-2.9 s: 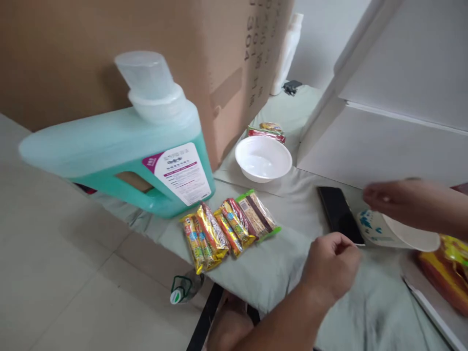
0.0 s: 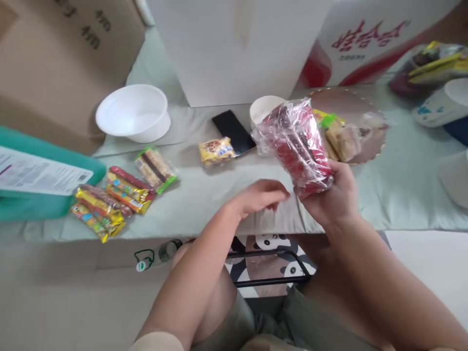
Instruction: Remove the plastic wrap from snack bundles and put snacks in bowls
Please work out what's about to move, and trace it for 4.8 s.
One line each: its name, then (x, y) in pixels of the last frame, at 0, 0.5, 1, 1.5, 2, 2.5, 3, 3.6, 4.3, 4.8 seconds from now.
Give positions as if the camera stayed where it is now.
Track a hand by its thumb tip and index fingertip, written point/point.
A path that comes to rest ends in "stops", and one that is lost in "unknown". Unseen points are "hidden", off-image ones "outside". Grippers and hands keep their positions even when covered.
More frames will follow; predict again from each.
red and green snack stick bundle: (298, 148) (289, 151) (278, 162) (282, 160) (264, 142) (278, 168) (279, 178) (283, 181) (286, 186) (287, 184)
clear plastic wrap sheet: (289, 137) (283, 142) (276, 154) (282, 153) (260, 135) (278, 162) (263, 166) (264, 181) (255, 184) (287, 208)
white utility knife: (311, 182) (311, 182) (312, 179) (304, 163) (321, 168) (322, 177) (331, 182) stops
left hand: (290, 196)/(287, 193) (290, 152)/(280, 144) (276, 163)/(267, 140) (275, 181)/(282, 156) (267, 156)/(252, 136) (275, 161)/(261, 144) (247, 151)/(245, 164) (245, 175)/(240, 171) (233, 165)/(232, 167) (264, 197)/(269, 176)
right hand: (315, 160)/(308, 165) (312, 183)/(312, 176) (320, 188)/(325, 195) (304, 172)/(301, 184) (321, 178)/(327, 187) (312, 183)/(311, 180) (307, 192)/(296, 181) (302, 185)/(299, 186) (311, 219)/(295, 218) (316, 185)/(307, 165)

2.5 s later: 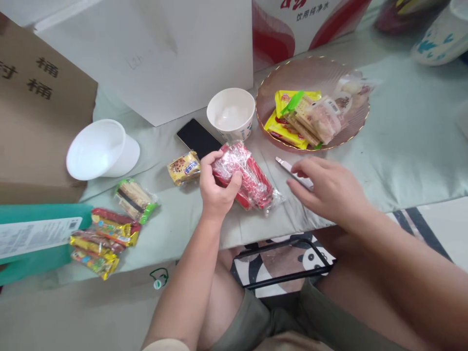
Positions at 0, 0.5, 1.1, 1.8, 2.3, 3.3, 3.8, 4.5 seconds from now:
red and green snack stick bundle: (245, 176) (251, 185) (258, 186) (263, 190) (263, 188) (247, 196) (276, 160) (259, 175)
clear plastic wrap sheet: (243, 170) (230, 177) (236, 192) (232, 194) (266, 215) (244, 215) (247, 196) (239, 209)
white utility knife: (296, 175) (308, 180) stops
left hand: (238, 170)/(218, 156) (205, 168)/(208, 181) (214, 190)/(210, 186) (202, 181)/(202, 183) (243, 206)/(244, 182) (222, 170)/(220, 180) (237, 168)/(227, 173) (232, 182)/(223, 188)
right hand: (287, 182)/(289, 177) (286, 192)/(273, 182) (277, 188)/(276, 189) (294, 222)/(280, 223) (290, 186)/(278, 164) (263, 204)/(247, 174) (265, 188)/(260, 159) (257, 190)/(264, 182)

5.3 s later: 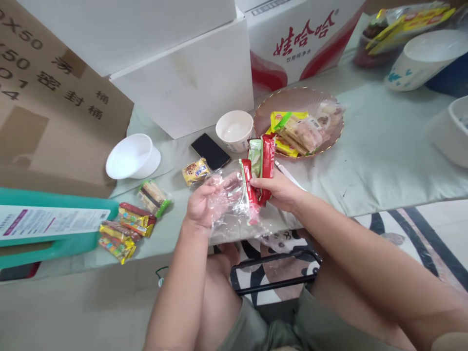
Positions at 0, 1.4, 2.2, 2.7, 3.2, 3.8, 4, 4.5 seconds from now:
red and green snack stick bundle: (258, 171) (259, 160) (250, 176) (254, 171) (300, 102) (281, 129) stops
clear plastic wrap sheet: (234, 205) (235, 205) (226, 226) (217, 235) (210, 232) (209, 215) (231, 193) (237, 189)
left hand: (217, 188)/(217, 188) (226, 179)/(224, 184) (235, 195)/(227, 202) (232, 207)/(220, 213) (212, 196)/(209, 203) (200, 177)/(201, 186) (201, 174)/(200, 177) (210, 166)/(205, 168)
right hand: (246, 183)/(249, 170) (243, 169)/(250, 159) (237, 184)/(242, 175) (239, 183)/(245, 173) (287, 123)/(303, 90) (241, 207)/(231, 196) (262, 168)/(266, 167) (268, 159)/(274, 162)

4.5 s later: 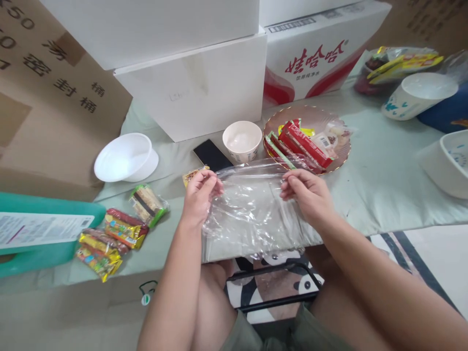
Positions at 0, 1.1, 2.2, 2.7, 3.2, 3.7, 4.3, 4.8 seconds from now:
clear plastic wrap sheet: (247, 205) (262, 202) (250, 181) (263, 197) (283, 192) (272, 234) (256, 194) (254, 191)
left hand: (220, 178)/(213, 179) (229, 188)/(228, 185) (215, 173)/(213, 178) (216, 184)/(211, 185) (225, 184)/(219, 177) (230, 211)/(239, 183) (221, 184)/(218, 194) (250, 190)/(248, 187)
right hand: (283, 177)/(286, 179) (302, 165)/(294, 175) (298, 166)/(295, 172) (305, 174)/(311, 179) (322, 174)/(329, 183) (314, 177)/(319, 166) (266, 193)/(271, 195) (260, 199)/(262, 200)

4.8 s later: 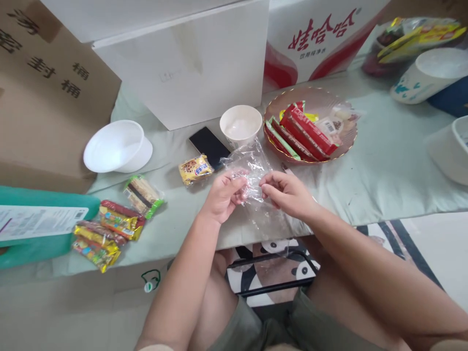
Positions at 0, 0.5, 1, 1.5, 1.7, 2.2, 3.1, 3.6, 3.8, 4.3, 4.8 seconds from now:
clear plastic wrap sheet: (252, 180) (257, 178) (257, 172) (258, 176) (258, 177) (259, 180) (314, 189) (270, 187) (260, 180) (260, 178) (266, 194)
left hand: (249, 179)/(246, 176) (256, 182)/(253, 191) (246, 179)/(237, 186) (248, 174)/(243, 170) (247, 176)/(236, 179) (252, 185)/(243, 176) (235, 158)/(248, 174) (251, 177)/(259, 175) (250, 177)/(246, 173) (244, 178)/(242, 172) (241, 181)/(235, 180)
right hand: (259, 188)/(261, 190) (269, 183)/(270, 184) (269, 179)/(270, 181) (269, 185)/(268, 187) (268, 186)/(267, 187) (267, 185)/(266, 187) (302, 165)/(303, 175) (278, 174)/(280, 175) (271, 180)/(274, 179) (272, 179)/(272, 178) (282, 178)/(287, 178)

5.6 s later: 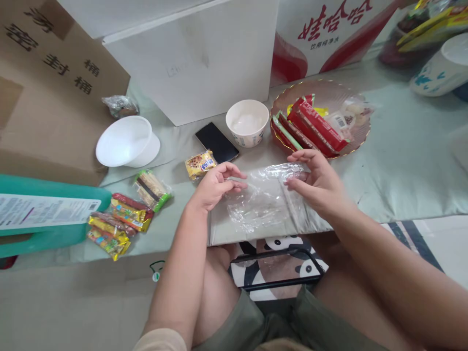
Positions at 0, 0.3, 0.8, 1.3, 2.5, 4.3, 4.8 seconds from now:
clear plastic wrap sheet: (265, 195) (274, 226) (261, 176) (266, 192) (262, 186) hidden hidden
yellow wrapped cookie bundle: (201, 164) (201, 164) (201, 164) (201, 164) (201, 164) (201, 164) (226, 162)
left hand: (241, 185)/(236, 175) (252, 208)/(263, 198) (257, 181)/(254, 172) (246, 180)/(243, 179) (265, 187)/(262, 183) (226, 197)/(226, 187) (240, 227)/(245, 225)
right hand: (286, 181)/(293, 159) (279, 197)/(278, 172) (280, 177)/(274, 163) (279, 178)/(282, 177) (266, 187)/(267, 186) (217, 127)/(217, 129) (210, 181)/(207, 156)

